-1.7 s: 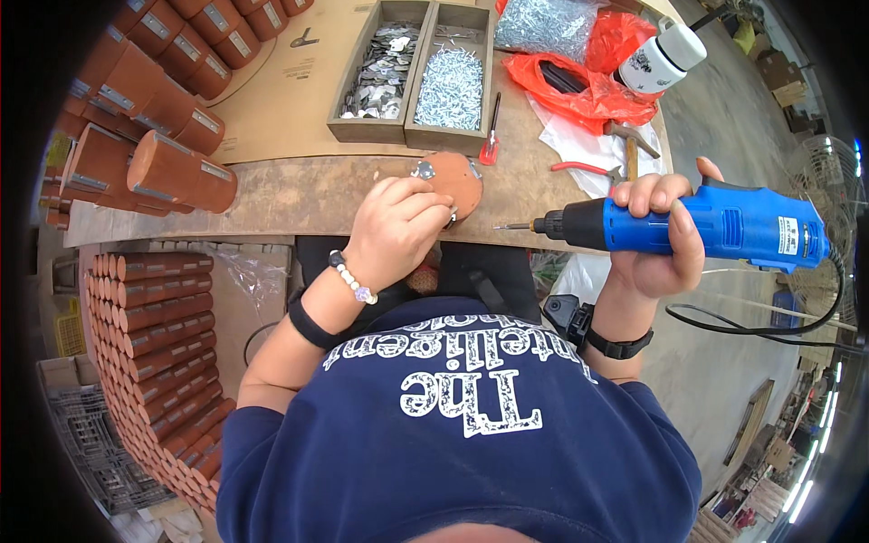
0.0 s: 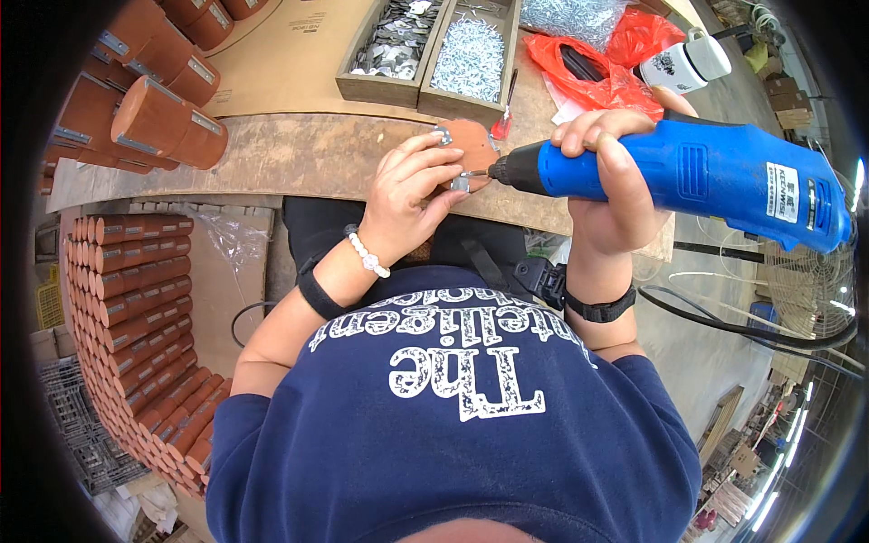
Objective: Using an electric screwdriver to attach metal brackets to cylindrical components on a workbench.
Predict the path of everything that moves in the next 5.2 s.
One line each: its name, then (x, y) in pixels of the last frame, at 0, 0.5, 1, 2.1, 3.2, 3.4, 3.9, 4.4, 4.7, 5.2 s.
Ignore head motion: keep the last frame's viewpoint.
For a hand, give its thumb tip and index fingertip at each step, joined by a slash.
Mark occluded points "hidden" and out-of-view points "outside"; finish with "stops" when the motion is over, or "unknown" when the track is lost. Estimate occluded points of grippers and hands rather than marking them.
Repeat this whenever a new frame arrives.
blue electric screwdriver: (672, 170) (668, 155) (658, 115) (638, 87) (708, 151) (741, 202) (753, 223) (728, 205) (712, 190) (714, 192)
terracotta-colored cylinder: (462, 155) (462, 153) (460, 153) (459, 154) (470, 155) (467, 158) (479, 152) stops
small metal bracket: (460, 183) (461, 183) (463, 181) (455, 186) (454, 181) (442, 182) (427, 162) stops
left hand: (454, 193)/(458, 170) (458, 192)/(459, 171) (459, 193)/(457, 174) (451, 192)/(452, 174) (472, 196)/(439, 113) (460, 199)/(437, 103) (462, 85)/(474, 45) (463, 89)/(458, 81) (465, 86)/(459, 82) (475, 64)/(474, 59)
right hand: (612, 144)/(661, 80) (545, 135)/(611, 66) (511, 122)/(551, 78) (486, 127)/(533, 53) (574, 129)/(635, 55) (668, 164)/(727, 101) (722, 202)/(757, 152) (693, 179)/(727, 147) (677, 168)/(708, 135) (681, 168)/(711, 139)

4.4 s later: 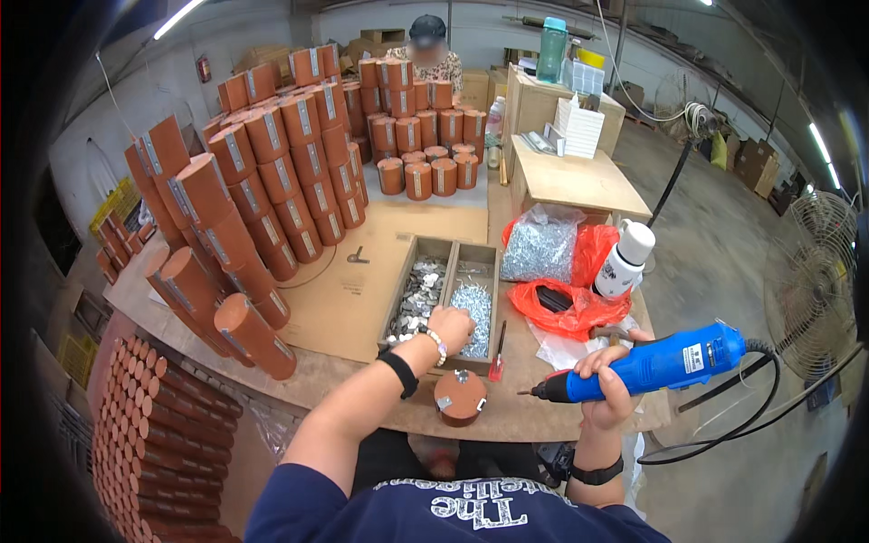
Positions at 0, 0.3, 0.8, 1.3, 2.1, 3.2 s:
blue electric screwdriver: (645, 369) (633, 365) (638, 364) (636, 362) (619, 360) (649, 391)
small silver screw: hidden hidden hidden (495, 369) (482, 399) (505, 425)
left hand: (467, 342)/(463, 335) (468, 340)/(464, 336) (471, 324)/(470, 320) (483, 376)/(491, 368) (480, 404)/(487, 395) (496, 431)/(495, 429)
right hand: (606, 370)/(637, 326) (596, 367)/(623, 325) (601, 365)/(629, 326) (621, 362)/(640, 316) (603, 362)/(618, 315) (617, 412)/(642, 338)

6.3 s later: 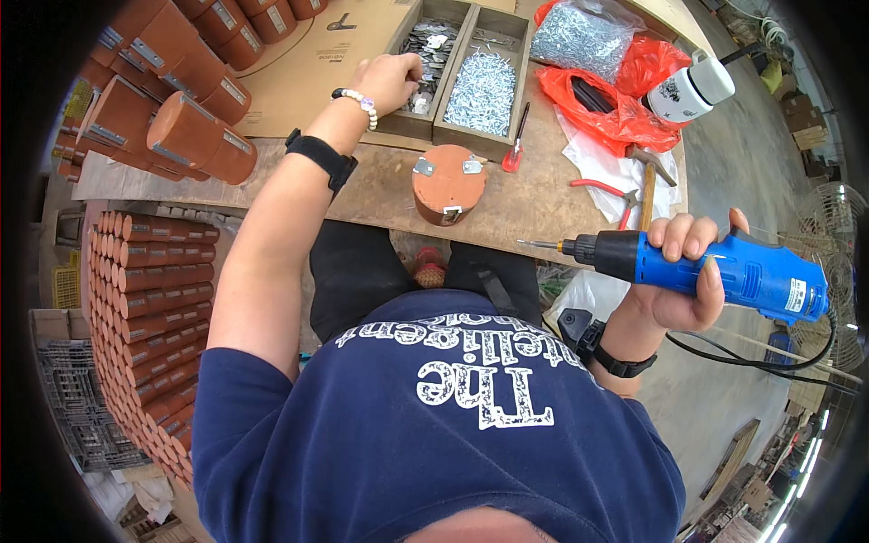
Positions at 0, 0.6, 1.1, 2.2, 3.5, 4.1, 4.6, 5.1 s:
blue electric screwdriver: hidden (691, 247) (696, 251) hidden (670, 198) (647, 164) (638, 142) (622, 111)
small metal bracket: hidden (446, 214) (417, 147) hidden hidden hidden hidden hidden
small metal bracket: hidden hidden hidden (416, 89) (454, 208) stops
small silver screw: hidden (504, 239) (509, 238) hidden (468, 216) (445, 192) hidden hidden
left hand: (413, 83)/(415, 79) (445, 197)/(445, 190) (407, 133)/(415, 120) (412, 88)/(409, 84) (449, 221)/(450, 196) stops

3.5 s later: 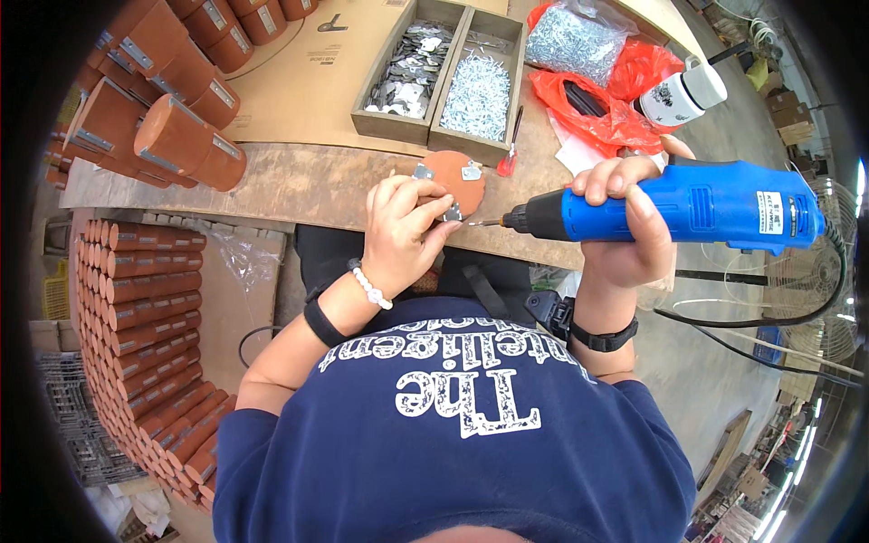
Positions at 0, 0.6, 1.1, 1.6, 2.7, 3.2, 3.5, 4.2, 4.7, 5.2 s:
blue electric screwdriver: (672, 206) (649, 172) (636, 147) (616, 118) (617, 120) (632, 123) (668, 182) (653, 138) (686, 167) (663, 146)
small silver screw: (474, 224) (453, 201) hidden hidden hidden hidden hidden hidden hidden hidden
left hand: (447, 226)/(448, 202) (449, 225)/(449, 202) (452, 225)/(449, 205) (453, 224)/(451, 206) (453, 223)/(450, 203) (449, 220)/(448, 202) (447, 220)/(447, 202) (474, 223)/(463, 152) (480, 180)/(466, 155) (492, 205)/(469, 143)
right hand: (640, 198)/(671, 128) (546, 164)/(604, 94) (508, 161)/(565, 86) (498, 151)/(545, 84) (480, 153)/(527, 88) (504, 147)/(543, 82) (517, 167)/(574, 94) (550, 121)/(599, 80) (607, 136)/(654, 100) (576, 125)/(621, 83)

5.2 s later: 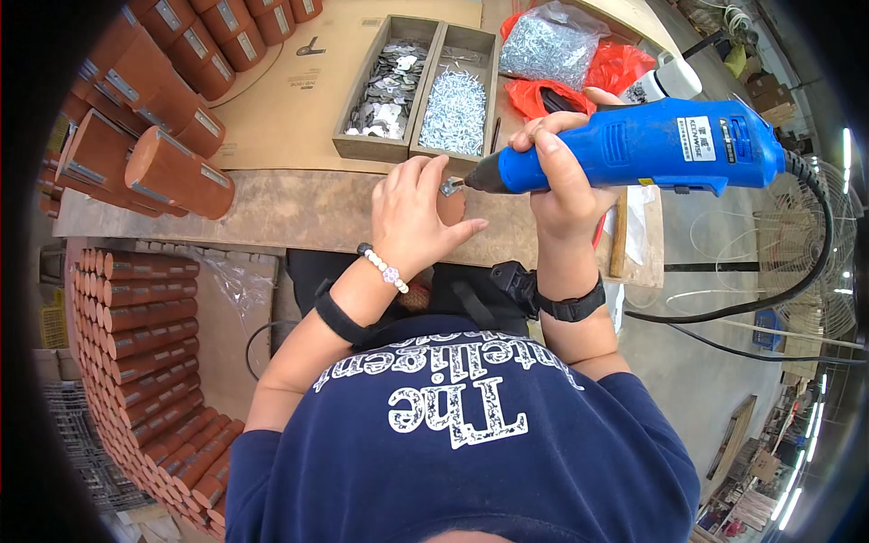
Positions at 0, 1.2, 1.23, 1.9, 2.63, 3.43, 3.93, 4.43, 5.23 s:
blue electric screwdriver: (631, 149) (540, 79) (540, 79) (691, 245) (581, 182) (562, 152) stops
terracotta-colored cylinder: (449, 204) (444, 202) (445, 201) (420, 205) (423, 203) (421, 205) (421, 204) (430, 210) (455, 215)
red-handled manual screwdriver: (493, 156) (493, 156) (493, 156) (493, 156) (493, 156) (493, 156) (493, 156) (494, 166) (534, 223)
small metal bracket: hidden hidden hidden (396, 187) (401, 191) (398, 209) (396, 212) (415, 230) (459, 238)
small metal bracket: hidden hidden hidden (422, 219) (430, 223) (441, 220) (443, 212) (456, 212) (474, 196)
left hand: (474, 220)/(448, 161) (464, 220)/(441, 164) (463, 220)/(440, 164) (418, 137)/(417, 135) (418, 243)/(400, 181) (436, 243)/(393, 204) (426, 246)/(400, 193) (442, 249)/(436, 206) (460, 252)/(457, 217)
right hand: (547, 136)/(590, 89) (456, 115)/(493, 62) (452, 114)/(489, 60) (655, 220)/(684, 182) (559, 174)/(572, 172) (479, 237)/(496, 186) (448, 220)/(451, 178) (478, 198)/(487, 168) (561, 184)/(564, 179)

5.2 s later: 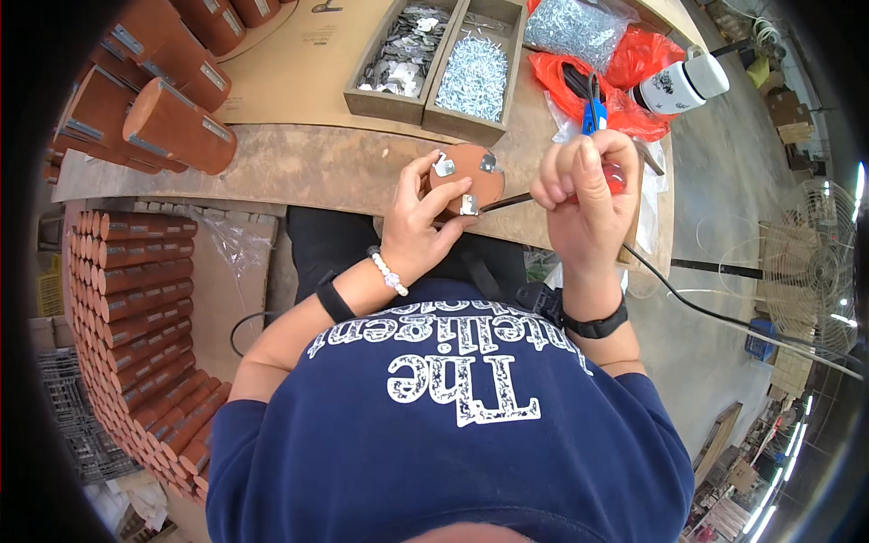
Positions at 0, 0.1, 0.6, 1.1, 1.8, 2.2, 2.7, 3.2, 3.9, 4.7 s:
terracotta-colored cylinder: (466, 181) (464, 177) (468, 180) (467, 179) (469, 177) (469, 180) (465, 184) (453, 179) (322, 21) outside
red-handled manual screwdriver: (557, 191) (537, 195) (529, 192) (521, 193) (513, 183) (498, 184) (498, 182) (585, 108) (512, 138) (512, 144)
small metal bracket: (468, 205) (467, 204) (471, 207) (470, 207) (473, 207) (472, 209) (469, 214) (455, 205) (306, 30) hidden
small metal bracket: (487, 163) (487, 161) (490, 164) (489, 163) (490, 162) (488, 164) (483, 162) (478, 161) outside hidden
left hand: (468, 219)/(469, 182) (465, 218)/(465, 181) (471, 221)/(467, 183) (471, 220)/(468, 183) (470, 218)/(466, 190) (468, 219)/(462, 197) (462, 224)/(464, 200) (447, 219)/(425, 170) (336, 56)/(301, 22) outside
right hand: (588, 155)/(591, 150) (583, 148)/(574, 160) (583, 150)/(562, 173) (568, 157)/(553, 184) (523, 131)/(509, 103) (517, 121)/(514, 103) (508, 140)/(497, 125) (579, 124)/(588, 116) (490, 179)/(499, 177) (480, 184)/(490, 189)

